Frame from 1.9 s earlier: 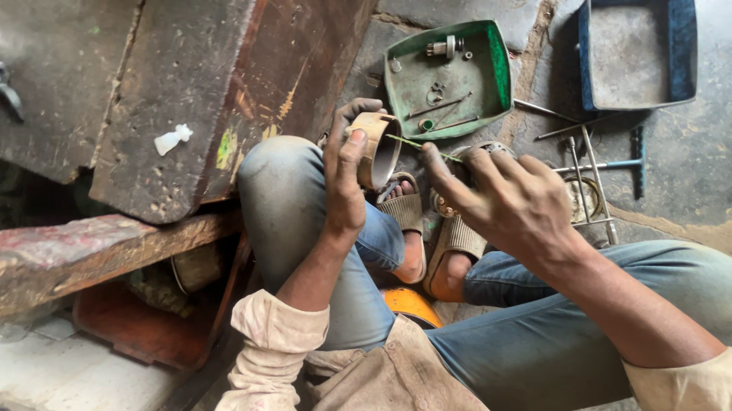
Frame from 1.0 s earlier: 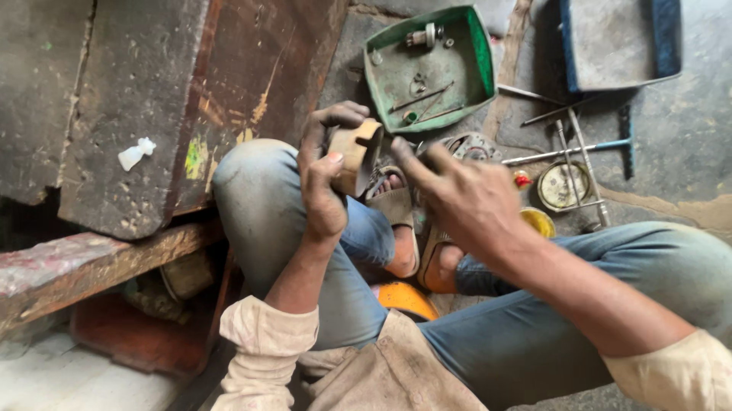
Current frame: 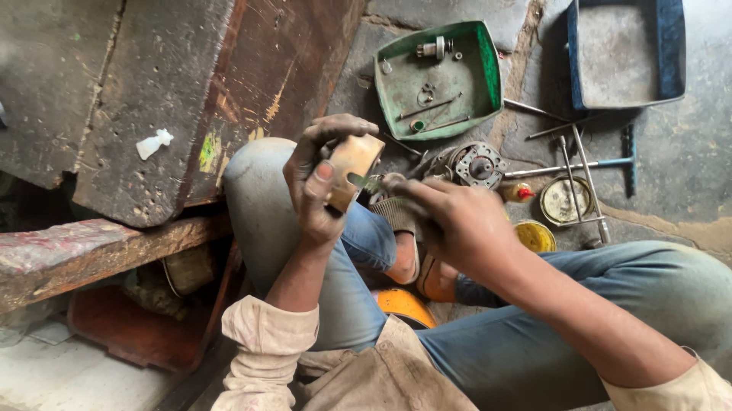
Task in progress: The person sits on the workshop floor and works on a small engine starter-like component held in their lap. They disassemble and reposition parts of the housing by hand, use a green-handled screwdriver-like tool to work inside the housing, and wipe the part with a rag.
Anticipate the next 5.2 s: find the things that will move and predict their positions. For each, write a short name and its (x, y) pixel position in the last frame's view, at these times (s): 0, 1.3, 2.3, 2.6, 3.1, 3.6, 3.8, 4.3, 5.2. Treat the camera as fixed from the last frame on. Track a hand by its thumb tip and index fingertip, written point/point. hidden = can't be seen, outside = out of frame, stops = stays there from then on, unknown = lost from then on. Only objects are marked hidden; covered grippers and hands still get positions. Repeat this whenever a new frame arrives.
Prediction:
tan metal motor end cap: (352, 171) (340, 169) (343, 102) (298, 41) (230, 45) (411, 151) (420, 145) (405, 153) (399, 144)
green hacksaw blade: (400, 196) (392, 186) (439, 166) (438, 184) (442, 197) (460, 166) (469, 155) (437, 246) (438, 207)
left hand: (327, 166)/(354, 130) (314, 173)/(338, 133) (368, 103)/(345, 60) (345, 17)/outside (266, 16)/outside (371, 125)/(416, 90) (387, 119)/(432, 95) (386, 163)/(418, 121) (383, 151)/(405, 110)
right hand: (416, 214)/(393, 171) (401, 206)/(381, 172) (422, 184)/(407, 149) (432, 195)/(414, 154) (439, 201)/(426, 164) (443, 162)/(446, 146) (457, 157)/(457, 142) (425, 227)/(412, 212) (427, 206)/(419, 180)

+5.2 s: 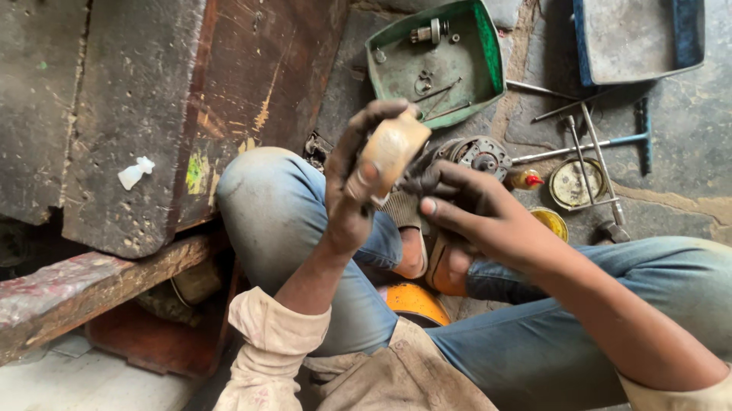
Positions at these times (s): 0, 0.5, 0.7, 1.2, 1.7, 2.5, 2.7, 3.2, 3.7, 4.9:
tan metal motor end cap: (393, 153) (391, 138) (395, 141) (412, 147) (415, 150) (406, 151) (404, 149) (394, 146) (382, 142) (378, 146)
green hacksaw blade: (440, 211) (431, 178) (432, 177) (491, 181) (510, 165) (459, 187) (459, 165) (482, 164) (436, 192) (431, 174)
left hand: (377, 164)/(399, 114) (364, 126)/(388, 87) (372, 127)/(397, 88) (393, 138)/(414, 101) (394, 136)/(419, 102) (400, 142)/(412, 109) (394, 141)/(405, 105) (395, 161)/(397, 99) (384, 147)/(394, 95) (376, 155)/(384, 97)
right hand: (429, 211)/(419, 184) (443, 209)/(420, 171) (441, 193)/(423, 164) (462, 194)/(439, 161) (471, 172)/(453, 139) (455, 194)/(437, 159) (449, 194)/(431, 160) (463, 177)/(446, 137) (429, 194)/(421, 158) (419, 187)/(408, 159)

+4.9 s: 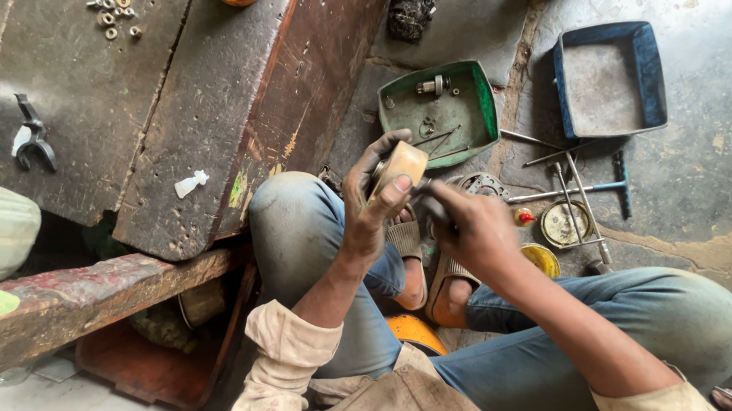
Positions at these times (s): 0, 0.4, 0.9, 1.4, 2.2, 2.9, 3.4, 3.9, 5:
tan metal motor end cap: (400, 175) (400, 178) (408, 190) (411, 191) (397, 179) (408, 185) (407, 186) (402, 180) (421, 187)
green hacksaw blade: (440, 203) (433, 216) (441, 233) (444, 225) (449, 212) (446, 241) (478, 236) (486, 211) (500, 219)
left hand: (401, 180)/(405, 135) (404, 188)/(407, 136) (412, 208)/(415, 151) (412, 207)/(417, 150) (380, 189)/(408, 139) (401, 213)/(411, 151) (394, 209)/(414, 152) (365, 166)/(414, 147) (390, 163)/(432, 152)
right hand: (429, 215)/(421, 190) (431, 221)/(420, 193) (435, 233)/(426, 217) (438, 239)/(427, 206) (443, 223)/(430, 193) (433, 244)/(429, 228) (422, 242)/(416, 220) (442, 225)/(419, 189) (451, 231)/(433, 193)

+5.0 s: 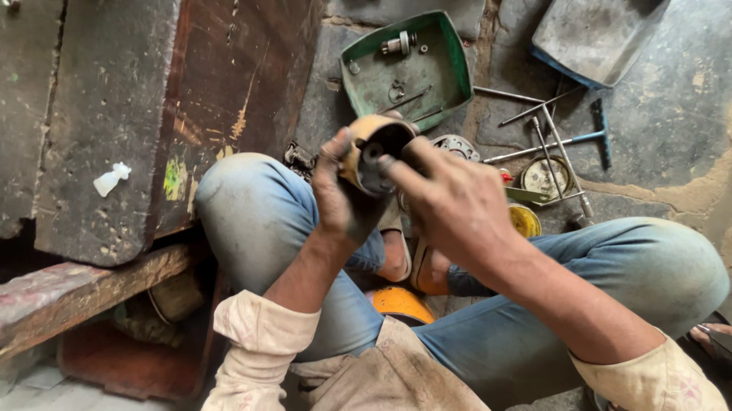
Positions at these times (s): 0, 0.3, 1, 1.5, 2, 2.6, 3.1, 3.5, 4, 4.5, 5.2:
green hacksaw blade: (463, 183) (465, 179) (451, 176) (456, 166) (456, 163) (485, 150) (491, 149) (481, 163) (462, 187) (449, 198) (464, 200)
left hand: (339, 131)/(387, 115) (332, 130)/(379, 112) (332, 130)/(388, 118) (334, 133)/(392, 123) (327, 129)/(394, 128) (315, 125)/(396, 127) (318, 129)/(398, 132) (315, 132)/(384, 127) (320, 137)/(379, 125) (332, 142)/(383, 125) (355, 147)/(401, 127)
right hand: (415, 200)/(390, 160) (416, 194)/(394, 158) (406, 184)/(391, 155) (410, 169)/(402, 143) (414, 174)/(395, 150) (430, 171)/(404, 152) (436, 169)/(407, 143) (426, 183)/(405, 146) (417, 198)/(396, 165) (414, 202)/(393, 156) (408, 189)/(403, 165)

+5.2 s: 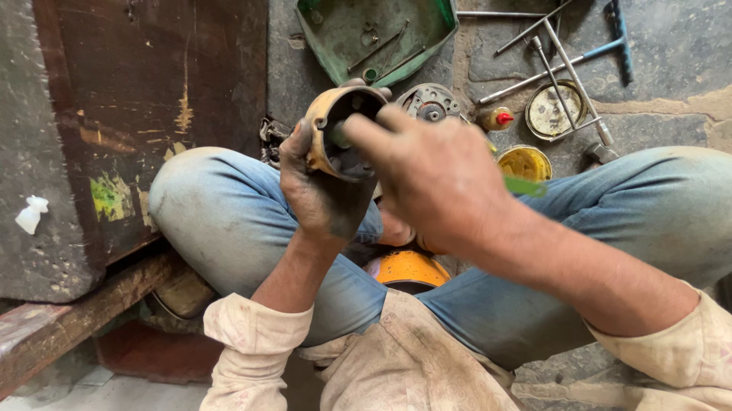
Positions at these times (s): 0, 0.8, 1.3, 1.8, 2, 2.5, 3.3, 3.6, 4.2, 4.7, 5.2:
tan metal motor end cap: (347, 134) (352, 132) (349, 134) (351, 137) (353, 138) (352, 130) (355, 129) (359, 130) (361, 130) (367, 125) (381, 138)
green hacksaw blade: (440, 163) (450, 148) (451, 135) (446, 127) (449, 114) (441, 144) (458, 123) (468, 110) (469, 117) (491, 74) (499, 61)
left hand: (301, 122)/(355, 85) (299, 117)/(351, 96) (297, 118)/(353, 98) (297, 115)/(362, 100) (292, 112)/(369, 99) (301, 115)/(367, 98) (303, 121)/(361, 96) (311, 118)/(367, 95) (314, 111)/(371, 93) (307, 105)/(375, 94) (321, 110)/(399, 114)
right hand: (374, 160)/(361, 133) (383, 156)/(373, 132) (375, 152)/(363, 123) (371, 154)/(369, 129) (375, 152)/(369, 126) (367, 155)/(370, 134) (383, 135)/(381, 112) (387, 130)/(384, 107) (404, 137)/(384, 97) (420, 108)/(391, 68) (429, 125)/(398, 110)

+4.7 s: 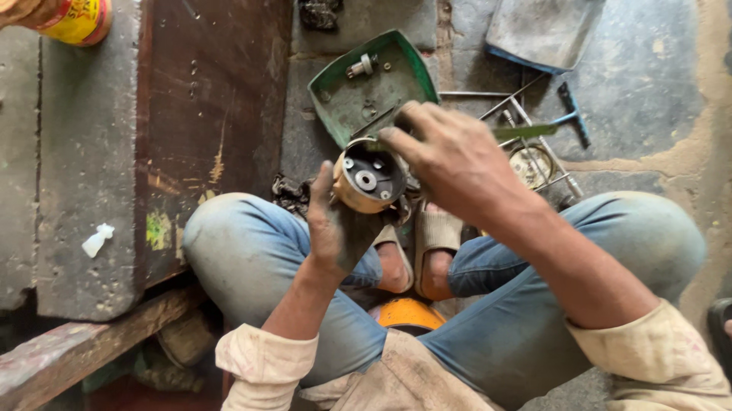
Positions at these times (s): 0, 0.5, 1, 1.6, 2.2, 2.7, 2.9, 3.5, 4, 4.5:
tan metal motor end cap: (369, 176) (380, 187) (381, 190) (375, 185) (363, 190) stops
green hacksaw blade: (463, 137) (469, 129) (472, 140) (475, 151) (464, 189) (462, 190) (462, 190) (458, 176) (450, 186) (458, 181)
left hand: (322, 161)/(376, 152) (333, 165)/(395, 169) (338, 172)/(388, 166) (333, 173)/(369, 151) (343, 186)/(365, 150) (342, 188)/(361, 143) (338, 194)/(354, 141) (332, 176)/(348, 148) (335, 179)/(344, 149) (341, 182)/(346, 149)
right hand: (411, 162)/(388, 134) (419, 175)/(394, 164) (414, 180)/(398, 166) (420, 185)/(401, 169) (411, 205)/(400, 184) (400, 193)/(396, 176) (399, 191)/(398, 175) (401, 189)/(388, 170) (403, 196)/(393, 175) (399, 199)/(392, 176)

